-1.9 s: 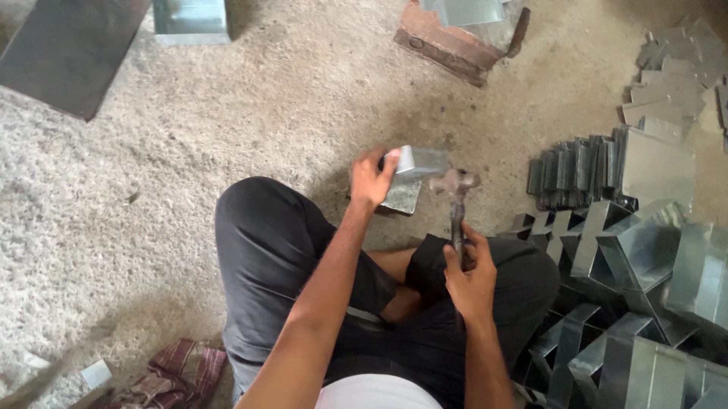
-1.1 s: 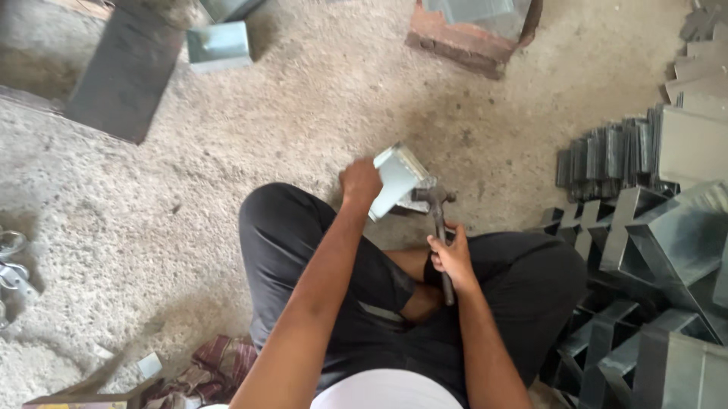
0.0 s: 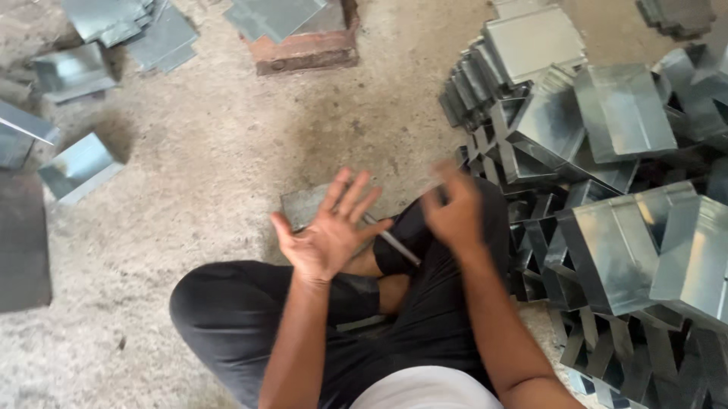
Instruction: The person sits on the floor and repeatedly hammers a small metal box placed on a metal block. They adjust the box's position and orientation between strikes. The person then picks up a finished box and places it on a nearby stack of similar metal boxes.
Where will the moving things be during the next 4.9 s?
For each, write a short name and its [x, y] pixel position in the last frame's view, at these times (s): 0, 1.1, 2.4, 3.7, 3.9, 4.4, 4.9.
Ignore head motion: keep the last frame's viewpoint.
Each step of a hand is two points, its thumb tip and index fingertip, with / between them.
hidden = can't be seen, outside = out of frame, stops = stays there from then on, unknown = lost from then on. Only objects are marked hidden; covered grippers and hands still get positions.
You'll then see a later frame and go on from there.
ball-peen hammer: [389, 237] [389, 237] [334, 188] [326, 193] [345, 203] [346, 165] [331, 182]
small sheet-metal box: [624, 110] [300, 149] [296, 210] [295, 213] [288, 205] [265, 195] [261, 196]
left hand: [268, 213]/[346, 170] [219, 175]/[225, 171] [296, 189]/[307, 172] [300, 188]/[310, 173] [303, 182]/[310, 164] [304, 182]/[302, 170] [304, 182]/[302, 170]
right hand: [434, 189]/[441, 169] [348, 182]/[340, 180] [341, 198]/[344, 166] [349, 204]/[334, 178] [353, 209]/[351, 182] [353, 185]/[356, 153] [348, 197]/[344, 166]

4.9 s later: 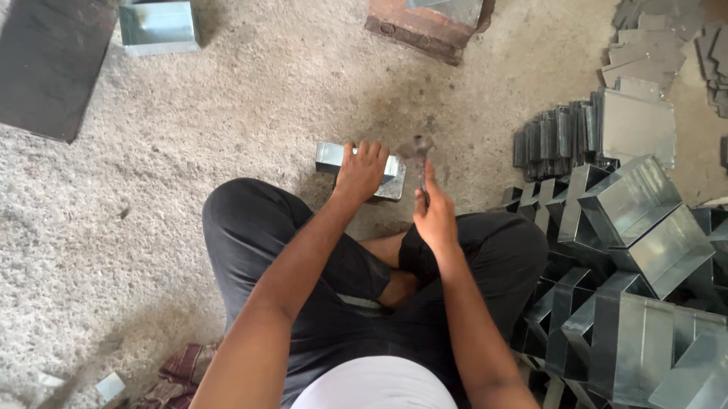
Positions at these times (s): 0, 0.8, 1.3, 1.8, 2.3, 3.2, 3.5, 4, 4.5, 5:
ball-peen hammer: [421, 176] [420, 170] [366, 176] [415, 181] [409, 203] [418, 189] [422, 213] [451, 185] [385, 191] [398, 196]
small sheet-metal box: [357, 161] [387, 155] [393, 158] [374, 163] [368, 169] [373, 188] [368, 182] [379, 157] [390, 157] [391, 155]
left hand: [379, 163]/[383, 151] [364, 176]/[363, 158] [369, 176]/[365, 161] [350, 166]/[345, 140] [362, 169]/[371, 130] [378, 192]/[390, 152] [396, 190]/[390, 174] [347, 156]/[355, 158] [348, 156]/[357, 165] [354, 155]/[363, 163]
right hand: [420, 195]/[430, 165] [406, 203]/[429, 162] [372, 198]/[375, 158] [408, 199]/[422, 166] [402, 220]/[415, 195] [420, 202]/[426, 178] [415, 218]/[429, 203] [437, 215]/[463, 192] [382, 212]/[390, 186] [401, 215]/[407, 194]

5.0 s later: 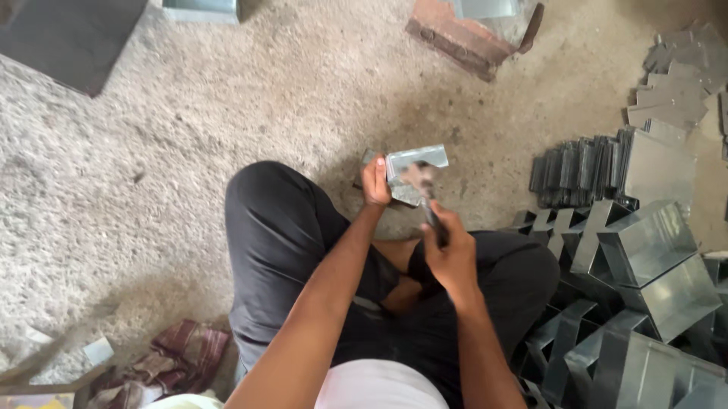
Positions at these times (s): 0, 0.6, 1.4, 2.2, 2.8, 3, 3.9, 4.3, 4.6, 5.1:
ball-peen hammer: [428, 204] [454, 200] [439, 222] [439, 202] [470, 202] [521, 199] [475, 209] [508, 203] [423, 173] [435, 173]
small sheet-metal box: [416, 162] [390, 167] [385, 198] [382, 193] [398, 171] [397, 175] [389, 169] [412, 149] stops
left hand: [380, 157]/[386, 166] [411, 154]/[400, 158] [382, 185]/[400, 172] [384, 167]/[400, 158] [410, 179]/[420, 159] [410, 179]/[416, 161] [394, 168]/[400, 152] [387, 172]/[387, 153] stops
right hand: [427, 224]/[437, 204] [445, 215]/[462, 198] [430, 227]/[443, 213] [436, 203]/[447, 190] [461, 214]/[478, 202] [493, 219]/[518, 210] [462, 226]/[478, 208] [470, 237]/[514, 212] [420, 196]/[431, 165] [424, 198]/[438, 171]

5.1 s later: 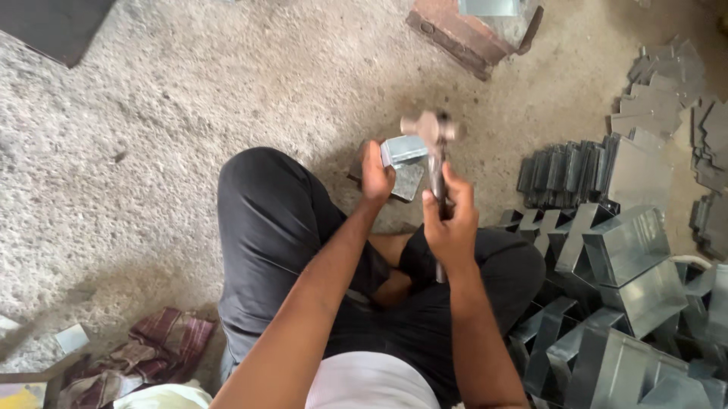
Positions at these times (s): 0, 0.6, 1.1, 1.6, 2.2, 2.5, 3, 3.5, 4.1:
ball-peen hammer: [436, 168] [428, 186] [436, 173] [424, 182] [428, 185] [431, 186] [512, 195] [458, 193] [441, 207]
small sheet-metal box: [407, 149] [411, 156] [407, 149] [410, 147] [411, 152] [412, 150] [390, 169] [388, 168] [373, 177]
left hand: [387, 167]/[386, 152] [386, 170]/[387, 146] [387, 168]/[388, 146] [386, 168]/[388, 148] [384, 169]/[387, 147] [386, 167]/[390, 146] [397, 166]/[403, 158] [394, 166]/[403, 154] [379, 154]/[394, 137]
right hand: [424, 192]/[439, 166] [423, 209]/[437, 182] [427, 199]/[442, 173] [423, 209]/[432, 183] [425, 208]/[439, 186] [430, 207]/[445, 182] [482, 207]/[509, 196] [451, 205]/[468, 186] [431, 215]/[447, 201]

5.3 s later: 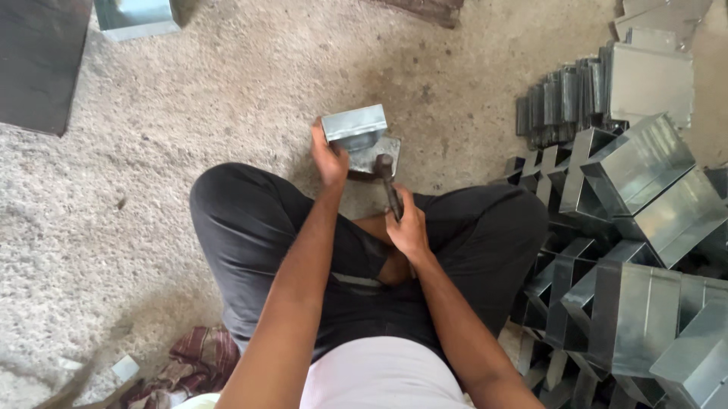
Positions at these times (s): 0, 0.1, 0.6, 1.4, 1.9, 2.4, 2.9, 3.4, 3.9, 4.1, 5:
ball-peen hammer: [390, 191] [389, 191] [377, 171] [366, 172] [373, 186] [412, 185] [400, 180] [403, 168] [414, 181] [407, 180] [414, 195]
small sheet-metal box: [355, 126] [363, 134] [362, 128] [359, 132] [328, 111] [344, 135] [334, 128] [337, 129] [335, 140] [332, 137] [350, 152]
left hand: [336, 145]/[329, 120] [340, 145]/[333, 120] [339, 152]/[337, 127] [336, 154]/[332, 127] [322, 140]/[297, 117] [325, 145]/[309, 118] [365, 140]/[374, 109] [359, 139]/[376, 115] [358, 134]/[356, 117] [351, 169]/[342, 157] [366, 130]/[354, 144]
right hand: [390, 211]/[398, 187] [385, 205]/[394, 182] [381, 195]/[386, 170] [373, 196]/[372, 178] [377, 207]/[387, 186] [403, 197]/[422, 175] [392, 194]/[409, 170] [397, 179]/[408, 154] [405, 192]/[420, 169] [400, 197]/[415, 172] [403, 215]/[418, 190]

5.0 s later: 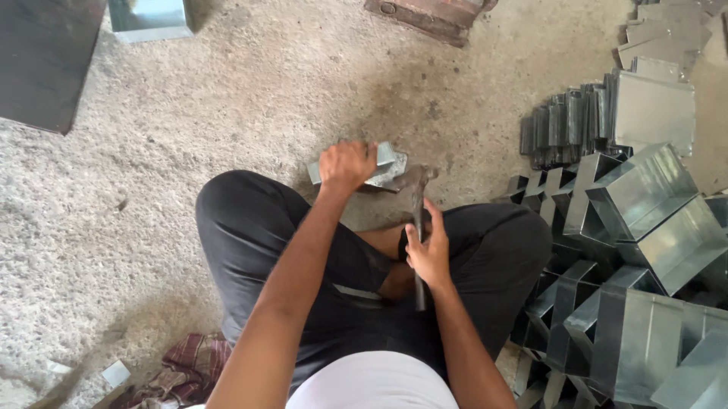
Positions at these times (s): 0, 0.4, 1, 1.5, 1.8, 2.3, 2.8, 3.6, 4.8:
ball-peen hammer: [417, 208] [412, 204] [388, 192] [378, 185] [416, 192] [429, 185] [415, 177] [420, 201] [407, 194]
small sheet-metal box: [355, 162] [381, 143] [377, 137] [380, 142] [384, 148] [347, 177] [347, 172] [364, 180] [671, 343]
left hand: [372, 141]/[359, 154] [345, 148]/[354, 158] [343, 147]/[355, 155] [346, 148]/[355, 158] [360, 148]/[358, 151] [380, 180]/[371, 136] [379, 182]/[369, 133] [344, 171]/[337, 156] [622, 336]/[646, 338]
right hand: [406, 227]/[422, 203] [407, 247]/[429, 211] [387, 219]/[397, 192] [376, 211]/[380, 182] [412, 214]/[422, 187] [419, 200]/[431, 184] [411, 195]/[421, 171] [410, 210]/[424, 198] [395, 212]/[411, 195]

